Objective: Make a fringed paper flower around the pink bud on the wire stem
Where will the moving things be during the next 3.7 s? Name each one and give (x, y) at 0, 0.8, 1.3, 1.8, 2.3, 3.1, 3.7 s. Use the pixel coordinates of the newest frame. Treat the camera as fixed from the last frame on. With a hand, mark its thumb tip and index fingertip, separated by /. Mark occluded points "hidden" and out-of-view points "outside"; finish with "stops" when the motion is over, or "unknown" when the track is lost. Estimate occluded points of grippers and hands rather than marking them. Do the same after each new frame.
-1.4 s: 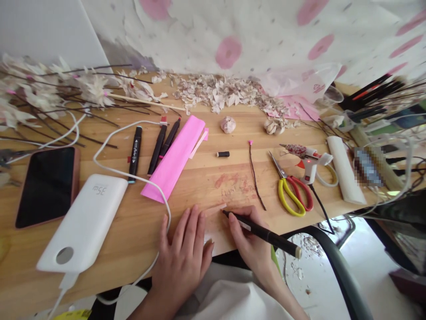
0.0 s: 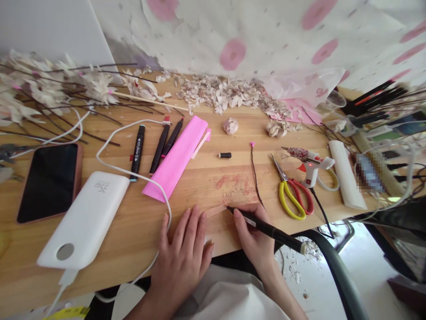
black marker with cream end: (268, 229) (269, 234) (268, 234) (272, 234) (270, 235) (266, 237) (281, 234)
left hand: (212, 240)/(205, 214) (212, 239)/(206, 214) (212, 239)/(207, 214) (212, 240)/(207, 215) (213, 240)/(208, 215) (212, 241)/(207, 215) (197, 244)/(199, 256)
right hand: (235, 212)/(236, 215) (238, 213)/(240, 218) (237, 215)/(238, 219) (238, 215)/(239, 219) (239, 215)/(241, 219) (238, 216)/(239, 220) (254, 213)/(251, 215)

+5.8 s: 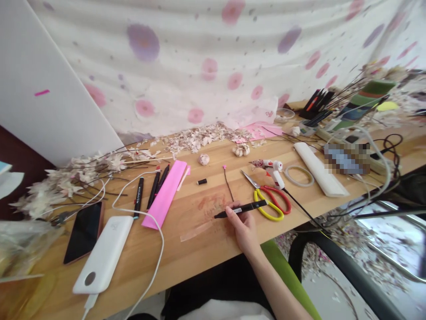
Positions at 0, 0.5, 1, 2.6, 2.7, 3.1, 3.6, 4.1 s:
black marker with cream end: (241, 209) (256, 203) (270, 215) hidden (236, 208) (153, 186) (150, 183) (150, 179)
small black marker cap: (202, 181) (202, 181) (207, 197) hidden hidden hidden hidden hidden
peach paper strip: (197, 231) (197, 231) (197, 231) (197, 231) (197, 231) (197, 232) (207, 211) (214, 206)
black marker with teal band: (138, 197) (138, 197) (138, 197) (138, 197) (138, 197) (138, 197) (140, 186) (128, 193)
right hand: (228, 207)/(227, 210) (234, 203)/(230, 204) (257, 207)/(237, 206) (256, 232)/(224, 247) (235, 214)/(214, 220) (211, 226)/(208, 219) (216, 215)/(220, 222) (227, 210)/(228, 220)

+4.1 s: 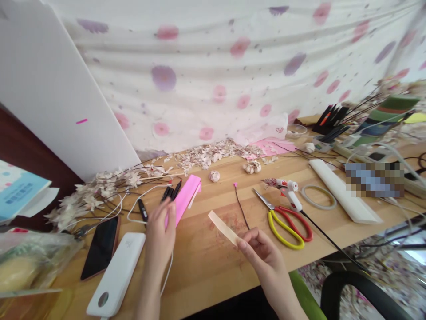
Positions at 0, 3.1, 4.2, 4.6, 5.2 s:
peach paper strip: (225, 229) (220, 223) (194, 242) (196, 242) (207, 249)
scissors with yellow and red handles: (279, 218) (279, 218) (277, 217) (280, 220) (255, 240)
left hand: (175, 209)/(180, 206) (228, 248)/(221, 244) (210, 241)/(204, 237) (210, 243)/(206, 239) (216, 248)/(219, 248)
right hand: (239, 237)/(241, 246) (226, 221)/(225, 204) (289, 231)/(287, 223) (282, 239)/(283, 240) (230, 248)/(242, 245)

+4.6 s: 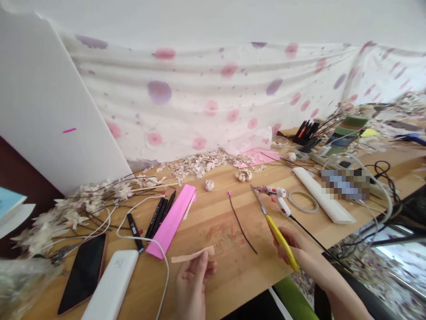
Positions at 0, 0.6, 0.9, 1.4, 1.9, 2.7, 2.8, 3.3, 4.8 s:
peach paper strip: (193, 255) (206, 262) (202, 270) (190, 251) (201, 256) (202, 257) (202, 256) (199, 258) (201, 262)
scissors with yellow and red handles: (272, 226) (253, 248) (248, 256) (246, 267) (243, 278) (243, 283) (244, 283) (239, 282) (240, 287)
left hand: (209, 255)/(204, 251) (217, 259)/(218, 259) (218, 262)/(219, 261) (208, 243)/(206, 242) (223, 249)/(219, 245) (223, 251)/(217, 246) (221, 251)/(216, 244) (214, 250)/(212, 245) (216, 252)/(214, 247)
right hand: (276, 244)/(277, 245) (230, 257)/(241, 254) (224, 254)/(236, 257) (240, 314)/(227, 254) outside/(226, 262) outside/(228, 283) outside/(228, 282) (224, 313)/(233, 289) outside/(229, 292)

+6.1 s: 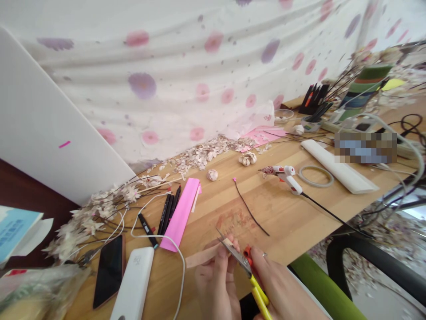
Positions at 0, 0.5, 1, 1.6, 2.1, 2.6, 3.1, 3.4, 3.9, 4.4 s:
peach paper strip: (209, 252) (210, 252) (211, 254) (211, 253) (211, 253) (211, 255) (213, 257) (214, 257) (211, 261) (214, 261)
scissors with yellow and red handles: (251, 274) (251, 275) (251, 275) (251, 275) (252, 276) (252, 280) (254, 282) stops
right hand: (244, 319)/(247, 278) (237, 303)/(247, 278) outside/(241, 269) outside/(251, 279) (230, 319)/(258, 283) outside/(246, 280) outside/(254, 290) outside/(257, 292) outside/(247, 283) outside/(258, 291)

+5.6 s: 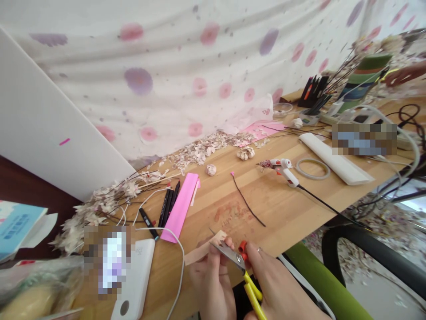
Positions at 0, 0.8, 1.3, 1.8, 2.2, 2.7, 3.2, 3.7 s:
right hand: outside/(243, 271) (226, 312)/(250, 276) outside/(242, 270) (228, 313)/(248, 276) (233, 312)/(250, 276) outside/(240, 269) outside/(246, 273) (223, 306)/(249, 275)

